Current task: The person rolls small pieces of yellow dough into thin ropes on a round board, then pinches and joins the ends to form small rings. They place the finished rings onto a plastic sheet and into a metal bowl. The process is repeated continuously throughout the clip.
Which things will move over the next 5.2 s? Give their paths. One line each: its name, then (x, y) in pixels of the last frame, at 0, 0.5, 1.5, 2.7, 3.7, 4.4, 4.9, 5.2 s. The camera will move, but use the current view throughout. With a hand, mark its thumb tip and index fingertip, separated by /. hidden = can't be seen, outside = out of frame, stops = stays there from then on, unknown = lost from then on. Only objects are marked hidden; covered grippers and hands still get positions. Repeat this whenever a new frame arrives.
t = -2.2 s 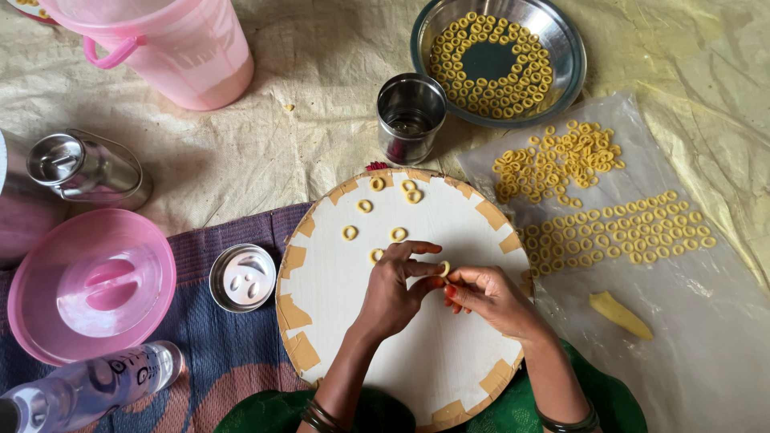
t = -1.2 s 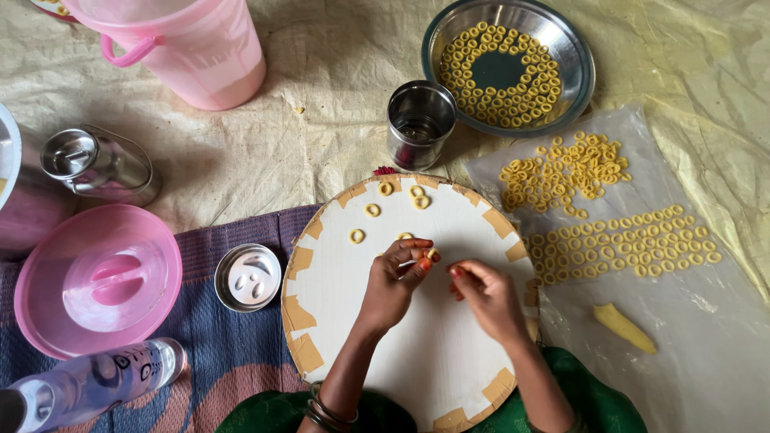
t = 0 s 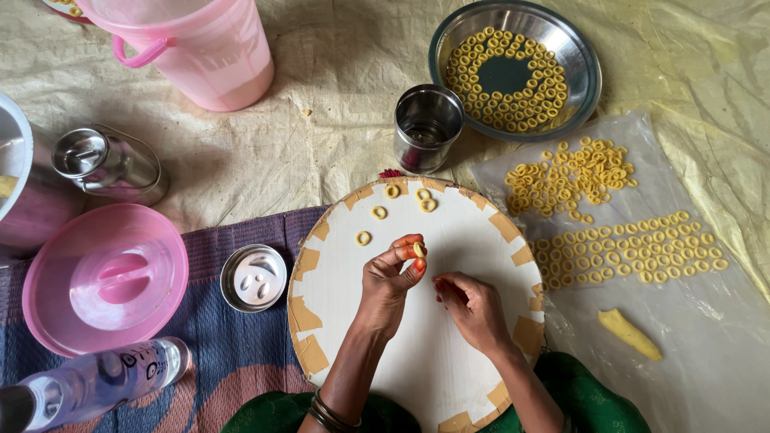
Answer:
small yellow dough ring: (419, 250) (413, 245) (416, 243) (571, 264) (626, 281) hidden hidden hidden
small yellow dough ring: (428, 204) (428, 204) (428, 204) (428, 204) (428, 204) (431, 211) (563, 216) (621, 286)
left hand: (426, 266)/(424, 258) (403, 244)/(418, 244) (403, 246)/(419, 243) (462, 305)/(447, 268) (470, 307)/(452, 269) (466, 307)/(445, 265) (455, 310)/(438, 264) (457, 303)/(440, 265)
right hand: (440, 287)/(434, 280) (438, 285)/(434, 281) (438, 288)/(435, 273) (578, 268)/(569, 263) (630, 282)/(637, 279) (443, 216)/(446, 208) (576, 225)/(575, 221) (629, 284)/(630, 284)

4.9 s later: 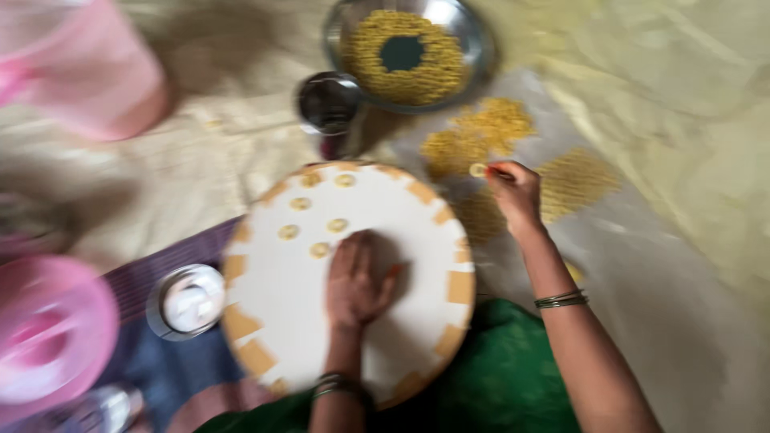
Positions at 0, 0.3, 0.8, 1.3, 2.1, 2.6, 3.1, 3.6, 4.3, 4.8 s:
small yellow dough ring: (478, 170) (546, 225) (538, 227) hidden hidden hidden hidden hidden hidden hidden
right hand: (489, 175)/(488, 173) (551, 222)/(553, 222) (546, 228)/(548, 222) (543, 226)/(545, 219) (553, 226)/(556, 218) (531, 226)/(538, 227) (536, 227)/(543, 229) (536, 226)/(543, 229) (522, 194)/(526, 186) (340, 181)/(332, 174)

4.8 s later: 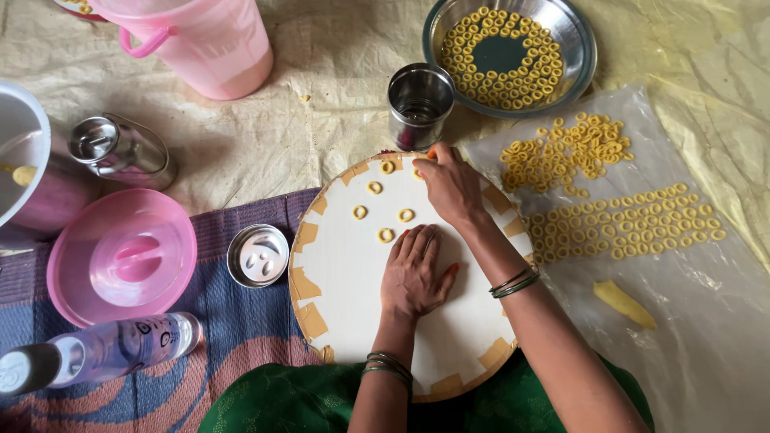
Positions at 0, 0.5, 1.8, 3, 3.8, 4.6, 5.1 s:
small yellow dough ring: (419, 171) (616, 214) (603, 259) hidden hidden hidden hidden
small yellow dough ring: (407, 215) (407, 215) (407, 215) (415, 212) (589, 259) (583, 261) hidden
right hand: (421, 171)/(414, 163) (611, 216)/(614, 211) (606, 262)/(611, 260) (418, 211)/(417, 206) (592, 260)/(594, 255) (581, 265)/(594, 267) (586, 270)/(598, 269)

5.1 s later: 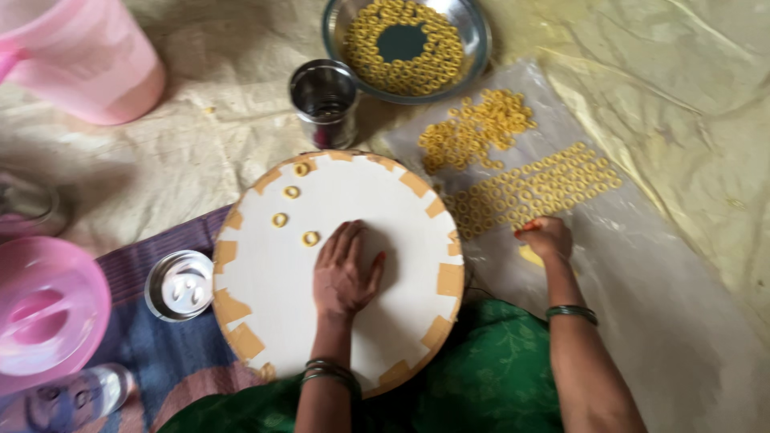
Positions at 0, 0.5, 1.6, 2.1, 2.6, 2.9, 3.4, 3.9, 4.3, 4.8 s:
small yellow dough ring: (301, 170) (301, 170) (520, 220) (505, 231) (505, 229) hidden hidden hidden hidden hidden
small yellow dough ring: (310, 238) (310, 238) (310, 238) (310, 238) (310, 238) (310, 238) (310, 238) (309, 236) (395, 212) (408, 219)
left hand: (379, 255)/(361, 227) (386, 254)/(366, 226) (377, 257)/(358, 229) (376, 256)/(361, 229) (378, 255)/(362, 230) (379, 255)/(361, 229) (386, 255)/(368, 229) (385, 261)/(378, 243) (373, 248)/(360, 230) (406, 226)/(403, 211)
right hand: (515, 235)/(526, 232) (456, 183)/(455, 176) (520, 223)/(518, 215) (506, 231)/(506, 224) (509, 236)/(514, 232) (512, 237)/(516, 230) (376, 207)/(371, 200) (315, 228)/(316, 227) (411, 211)/(407, 202) (419, 223)/(415, 219)

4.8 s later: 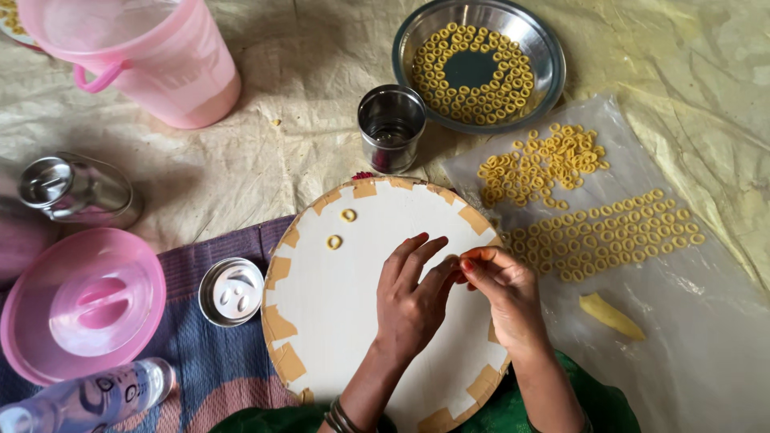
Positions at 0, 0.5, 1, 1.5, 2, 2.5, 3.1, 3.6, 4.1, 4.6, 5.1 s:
left hand: (456, 271)/(454, 256) (444, 267)/(451, 267) (442, 270)/(450, 267) (446, 272)/(453, 273) (446, 278)/(453, 276) (441, 275)/(450, 271) (447, 279)/(452, 270) (445, 276)/(449, 276) stops
right hand: (468, 266)/(464, 260) (457, 271)/(456, 257) (456, 274)/(448, 258) (457, 274)/(457, 265) (460, 277)/(458, 266) (457, 278)/(455, 266) (456, 277)/(454, 263) stops

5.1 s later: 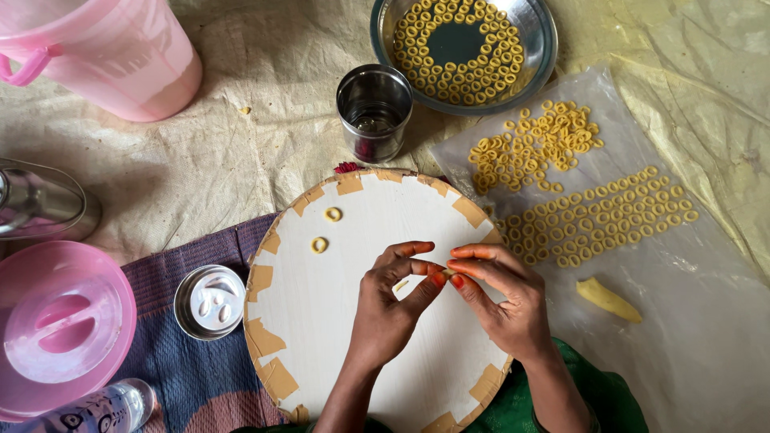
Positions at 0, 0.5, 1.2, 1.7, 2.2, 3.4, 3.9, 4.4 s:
small yellow dough ring: (448, 273) (445, 277) (547, 239) (562, 263) hidden hidden hidden hidden
left hand: (441, 279)/(443, 275) (439, 276)/(448, 280) (412, 269)/(394, 244) (405, 292)/(355, 239) (356, 355)/(317, 291) (108, 282)/(8, 319) (210, 260)/(151, 233) (36, 311)/outside
right hand: (454, 278)/(452, 261) (452, 277)/(454, 264) (555, 240)/(556, 228) (567, 263)/(566, 259) (560, 252)/(557, 240) (323, 239)/(324, 226) (320, 239)/(326, 234) (323, 239)/(329, 236)

